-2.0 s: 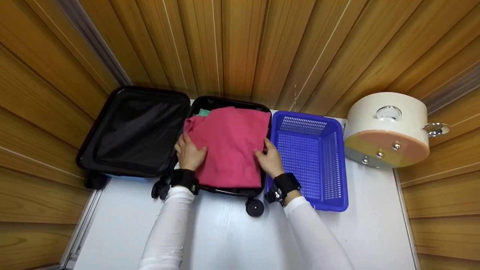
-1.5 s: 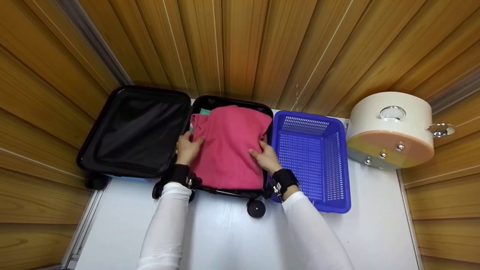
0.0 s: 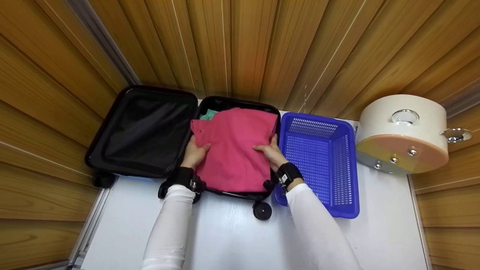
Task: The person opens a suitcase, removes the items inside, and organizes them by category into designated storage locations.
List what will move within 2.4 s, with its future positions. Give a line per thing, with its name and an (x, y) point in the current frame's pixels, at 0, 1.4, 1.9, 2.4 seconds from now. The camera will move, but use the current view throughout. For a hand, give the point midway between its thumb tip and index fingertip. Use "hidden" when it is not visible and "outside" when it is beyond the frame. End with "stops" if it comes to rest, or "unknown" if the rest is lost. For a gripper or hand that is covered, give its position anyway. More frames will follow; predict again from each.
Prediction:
folded pink garment: (235, 149) (240, 154) (253, 147) (275, 146)
left hand: (209, 141) (219, 149) (226, 142) (244, 138)
right hand: (270, 142) (270, 146) (286, 141) (313, 142)

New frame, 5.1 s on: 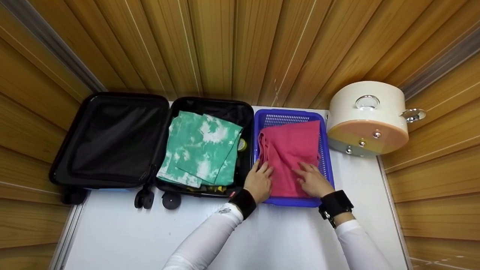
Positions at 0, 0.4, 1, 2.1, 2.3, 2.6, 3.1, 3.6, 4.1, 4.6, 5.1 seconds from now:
green tie-dye garment: (202, 149) (202, 149) (202, 149) (205, 148) (206, 149) (207, 149) (207, 150) (206, 150) (208, 155) (207, 148) (230, 130)
left hand: (275, 185) (271, 184) (256, 155) (183, 146) (185, 146) (191, 149) (190, 149) (185, 149) (191, 152) (180, 143) (202, 125)
right hand: (301, 176) (299, 178) (297, 151) (238, 151) (235, 148) (238, 150) (225, 148) (233, 146) (232, 155) (239, 142) (268, 124)

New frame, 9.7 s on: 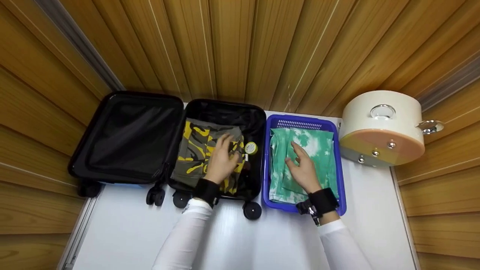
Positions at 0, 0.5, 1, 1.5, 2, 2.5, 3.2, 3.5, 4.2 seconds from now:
yellow and gray camouflage garment: (204, 155) (213, 157) (213, 156) (213, 157) (213, 157) (214, 158) (215, 157) (217, 146) (268, 137)
left hand: (240, 146) (196, 150) (196, 155) (201, 162) (200, 156) (199, 155) (196, 153) (196, 144) (244, 134)
right hand: (293, 152) (251, 150) (243, 160) (243, 162) (232, 162) (236, 163) (239, 159) (244, 148) (297, 144)

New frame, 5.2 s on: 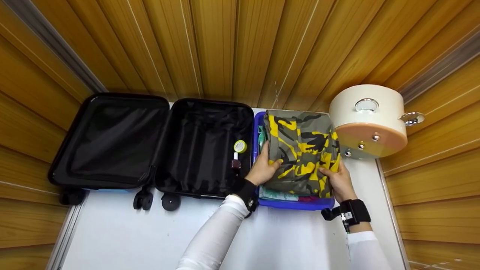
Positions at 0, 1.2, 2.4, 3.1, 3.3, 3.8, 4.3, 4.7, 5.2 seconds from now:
yellow and gray camouflage garment: (300, 154) (294, 162) (292, 162) (293, 160) (293, 161) (293, 141) stops
blue plastic basket: (294, 164) (294, 164) (294, 164) (294, 164) (294, 164) (293, 161) (292, 153) (292, 140) (291, 140)
left hand: (278, 152) (276, 159) (275, 170) (276, 179) (271, 176) (249, 194) stops
right hand: (328, 162) (320, 143) (319, 167) (316, 178) (310, 182) (283, 198) (280, 189) (280, 175) (322, 152)

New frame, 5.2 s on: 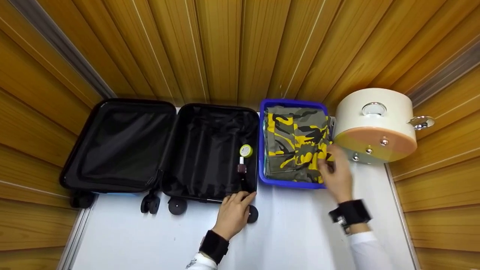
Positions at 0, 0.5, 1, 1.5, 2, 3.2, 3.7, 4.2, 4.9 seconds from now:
cream cosmetics organizer with drawers: (375, 126) (373, 125) (375, 129) (383, 152) (390, 185) (323, 233) (311, 231) (311, 229) (316, 230)
left hand: (255, 201) (255, 198) (256, 197) (258, 199) (259, 204) (278, 213) (281, 217) (284, 226) (281, 225)
right hand: (329, 156) (413, 110) (408, 119) (418, 145) (428, 184) (327, 239) (337, 220) (331, 212) (335, 213)

